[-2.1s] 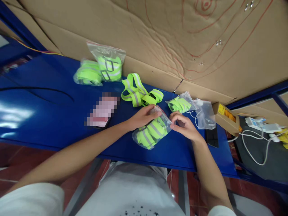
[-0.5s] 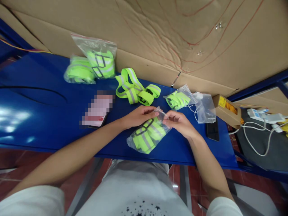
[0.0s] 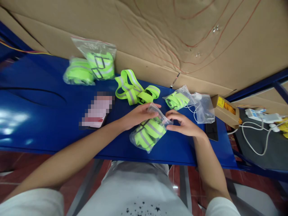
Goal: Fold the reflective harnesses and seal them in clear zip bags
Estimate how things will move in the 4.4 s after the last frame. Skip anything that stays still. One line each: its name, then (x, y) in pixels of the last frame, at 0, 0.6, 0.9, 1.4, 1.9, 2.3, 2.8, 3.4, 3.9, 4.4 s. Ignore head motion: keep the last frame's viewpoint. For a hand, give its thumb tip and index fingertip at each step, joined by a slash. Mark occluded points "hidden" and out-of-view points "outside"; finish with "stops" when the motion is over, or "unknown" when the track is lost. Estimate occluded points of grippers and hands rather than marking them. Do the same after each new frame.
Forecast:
clear zip bag with rolled reflective harness: (150, 130) (149, 132) (150, 129) (150, 126) (150, 126) (150, 128) (151, 131) (151, 136) (151, 140) (151, 143)
left hand: (161, 114)/(162, 108) (162, 120)/(162, 110) (160, 114)/(160, 106) (155, 102)/(159, 105) (154, 102)/(159, 106) (154, 103)/(159, 108) (157, 106)/(162, 111) (163, 128)/(165, 111) (164, 130)/(163, 106) (164, 136)/(165, 109)
right hand: (167, 128)/(165, 123) (171, 129)/(170, 127) (172, 119)/(171, 116) (171, 118)/(172, 119) (169, 117)/(171, 119) (166, 117)/(167, 118) (164, 118)/(165, 119) (162, 119)/(163, 120) (161, 119)/(162, 120) (159, 119)/(162, 120)

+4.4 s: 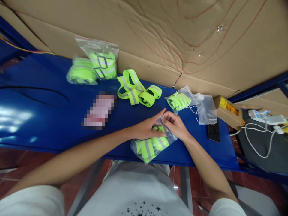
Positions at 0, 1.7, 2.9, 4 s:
clear zip bag with rolled reflective harness: (153, 143) hidden (47, 76) (47, 76)
neon yellow reflective harness: (138, 90) (138, 90) (150, 105) (149, 103)
right hand: (161, 119)/(163, 121) (166, 115)/(165, 114) (157, 140)/(156, 135) (161, 142)/(164, 127)

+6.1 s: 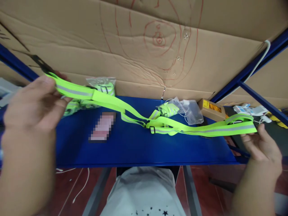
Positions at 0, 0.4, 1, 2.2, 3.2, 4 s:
neon yellow reflective harness: (152, 123) (156, 130) (161, 129) (160, 136) (157, 133) (158, 119)
left hand: (62, 77)/(57, 85) (57, 78)/(57, 87) (70, 99)/(51, 85) (157, 124)/(155, 107) (155, 122)/(154, 106) (166, 100)/(162, 80)

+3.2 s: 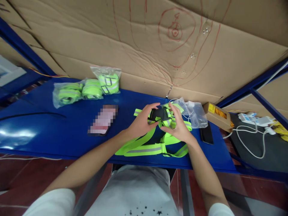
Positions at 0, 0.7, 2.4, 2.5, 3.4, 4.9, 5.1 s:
neon yellow reflective harness: (160, 133) (166, 120) (164, 119) (176, 141) (162, 135) (153, 140) (156, 140)
clear zip bag with folded reflective gear: (176, 107) hidden hidden hidden (78, 97) stops
left hand: (159, 122)/(160, 105) (178, 100)/(175, 78) (177, 113)/(174, 100) (192, 147)/(187, 127) (177, 117)/(177, 104) (174, 102)/(173, 89) (174, 107)/(173, 97)
right hand: (161, 126)/(166, 105) (182, 87)/(170, 87) unknown

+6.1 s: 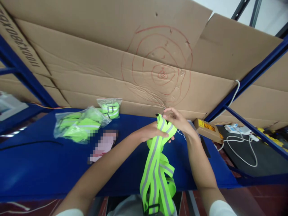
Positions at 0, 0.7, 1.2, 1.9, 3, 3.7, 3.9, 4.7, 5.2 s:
neon yellow reflective harness: (158, 162) (157, 149) (156, 152) (160, 135) (157, 137) (174, 118) (172, 124) (167, 122) (162, 123)
left hand: (173, 140)/(175, 135) (172, 138)/(175, 140) (170, 138)/(174, 135) (170, 136)/(172, 134) (171, 134)/(171, 133) (165, 130)/(163, 131) (172, 131)/(172, 124) (160, 128)/(164, 112) (169, 134)/(168, 127)
right hand: (163, 116)/(163, 114) (171, 111)/(171, 121) (159, 130)/(155, 122) (165, 111)/(164, 116) (161, 121)/(159, 121) (181, 106)/(176, 106) (173, 114)/(171, 105) (168, 115)/(168, 105) (160, 118)/(159, 107)

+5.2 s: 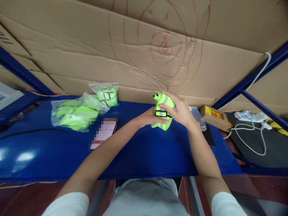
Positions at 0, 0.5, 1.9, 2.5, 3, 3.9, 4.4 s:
neon yellow reflective harness: (163, 110) (165, 110) (159, 112) (157, 124) (153, 120) (151, 120) (150, 119)
empty clear zip bag: (198, 119) (198, 119) (198, 119) (198, 119) (190, 115) (164, 119) (168, 120)
left hand: (171, 123)/(170, 115) (168, 124)/(167, 121) (165, 118)/(166, 118) (163, 124)/(157, 119) (157, 118)/(153, 115) (150, 114)/(152, 115) (149, 114)/(151, 114)
right hand: (160, 105)/(160, 91) (169, 95)/(165, 103) (156, 108)/(157, 101) (163, 115)/(159, 120) (184, 115)/(181, 113) (157, 126)/(157, 126) (156, 127)/(157, 129)

